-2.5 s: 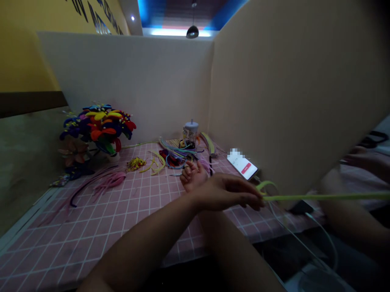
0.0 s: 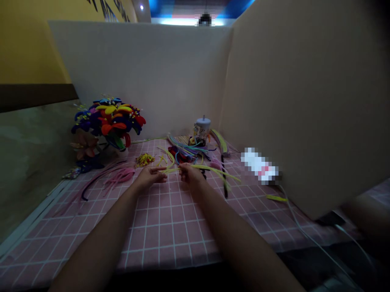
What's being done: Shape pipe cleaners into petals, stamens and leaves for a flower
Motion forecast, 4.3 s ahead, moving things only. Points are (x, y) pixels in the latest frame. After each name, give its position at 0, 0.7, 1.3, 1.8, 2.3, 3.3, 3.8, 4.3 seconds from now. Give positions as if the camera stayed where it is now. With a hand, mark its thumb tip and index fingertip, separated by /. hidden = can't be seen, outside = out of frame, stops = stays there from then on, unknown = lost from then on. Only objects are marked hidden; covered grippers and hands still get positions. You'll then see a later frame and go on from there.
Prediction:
bunch of pale yellow pipe cleaners: (195, 167) (192, 165) (170, 168) (164, 181) (149, 177) (154, 178) (153, 174) (163, 173)
long pale yellow pipe cleaners: (170, 156) (170, 156) (170, 156) (170, 156) (170, 156) (150, 153) (138, 160) hidden
left hand: (166, 173)/(165, 169) (155, 166)/(153, 168) (143, 158)/(141, 157) (159, 163)/(161, 167) (150, 161)/(152, 165) (153, 163)/(153, 164) (156, 165)/(157, 163) (166, 170)/(164, 165)
right hand: (180, 163)/(181, 165) (179, 166)/(178, 167) (182, 169)/(175, 169) (163, 183)/(162, 181) (170, 170)/(167, 163) (170, 164)/(165, 156) (160, 174)/(156, 170) (160, 173)/(160, 176)

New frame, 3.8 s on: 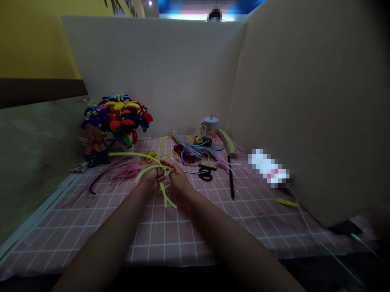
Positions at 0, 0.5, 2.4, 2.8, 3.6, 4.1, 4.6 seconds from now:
bunch of pale yellow pipe cleaners: (160, 172) (170, 172) (176, 173) (181, 172) (180, 169) (174, 153) (166, 158)
left hand: (163, 163)/(164, 162) (174, 169)/(171, 163) (178, 168)/(180, 181) (181, 176)/(182, 185) (178, 170)/(174, 181) (167, 162)/(167, 170) unknown
right hand: (167, 173)/(163, 168) (167, 172)/(167, 175) unknown

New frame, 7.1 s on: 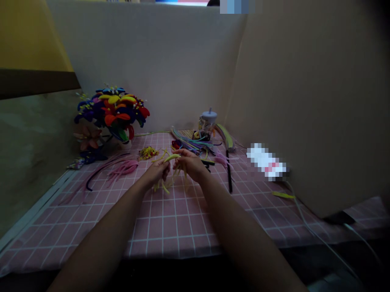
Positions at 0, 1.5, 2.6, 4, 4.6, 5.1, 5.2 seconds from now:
bunch of pale yellow pipe cleaners: (171, 158) (178, 151) (162, 176) (159, 188) (169, 189) stops
left hand: (171, 161)/(169, 167) (155, 151)/(163, 152) (152, 148)/(149, 161) (162, 155)/(160, 163) (165, 153)/(168, 157) (169, 155)/(170, 160) (168, 155)/(169, 159)
right hand: (177, 160)/(175, 153) (182, 153)/(182, 157) (161, 174)/(161, 182) (207, 138)/(204, 140) (166, 161)/(166, 163) (168, 164)/(164, 164) (167, 165)/(161, 164)

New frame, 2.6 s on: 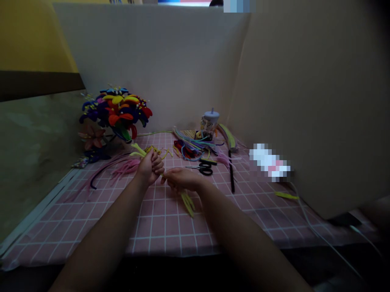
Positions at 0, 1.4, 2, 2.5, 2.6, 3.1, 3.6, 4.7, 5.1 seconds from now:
bunch of pale yellow pipe cleaners: (165, 175) (161, 187) (171, 188) (171, 189) (172, 189) (158, 171) (158, 173) (164, 167) (168, 173)
left hand: (155, 148)/(152, 160) (164, 155)/(162, 163) (168, 152)/(171, 157) (172, 155)/(173, 160) (170, 155)/(171, 159) (150, 152)/(154, 156) (142, 146)/(146, 152) (151, 151)/(150, 155) (155, 149)/(158, 156)
right hand: (163, 173)/(164, 181) (209, 138)/(207, 140) (169, 160)/(168, 162) (170, 164)/(166, 164) (169, 165)/(164, 163) (162, 174)/(163, 176) (169, 164)/(168, 166) (172, 170)/(161, 171) (175, 152)/(174, 159)

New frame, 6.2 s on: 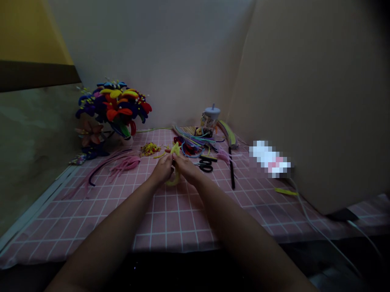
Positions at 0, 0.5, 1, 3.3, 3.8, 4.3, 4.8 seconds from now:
bunch of pale yellow pipe cleaners: (174, 169) (175, 171) (178, 155) hidden hidden (173, 147) (175, 154)
short golden yellow pipe cleaner: hidden hidden hidden (173, 148) (173, 148) (163, 151) (165, 150)
left hand: (174, 153)/(175, 160) (179, 166)/(175, 163) (183, 165)/(181, 168) unknown
right hand: (173, 152)/(165, 152) (173, 151)/(166, 155) (175, 150)/(171, 156) (187, 139)/(187, 140) (170, 154)/(172, 158) (169, 155)/(171, 159) (169, 163)/(169, 166)

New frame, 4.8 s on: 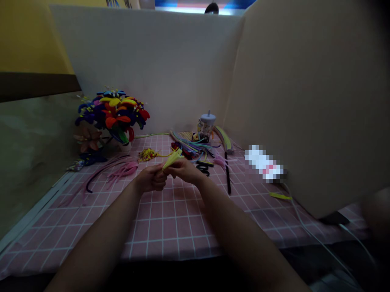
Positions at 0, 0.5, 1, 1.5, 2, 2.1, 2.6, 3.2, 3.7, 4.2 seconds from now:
bunch of pale yellow pipe cleaners: (171, 160) (174, 156) (171, 152) (166, 168) (171, 167) (171, 168) (166, 167) (168, 166) (173, 162) (164, 170)
short golden yellow pipe cleaner: (162, 156) (164, 156) (163, 156) (174, 152) stops
right hand: (165, 169)/(166, 172) (167, 163)/(166, 163) (167, 161)/(168, 164) (169, 166)/(169, 167) (173, 166)/(174, 166) (174, 167)/(175, 166) (170, 165)/(171, 167) (169, 165)/(171, 167) (173, 161)/(175, 162) (168, 167)/(171, 169)

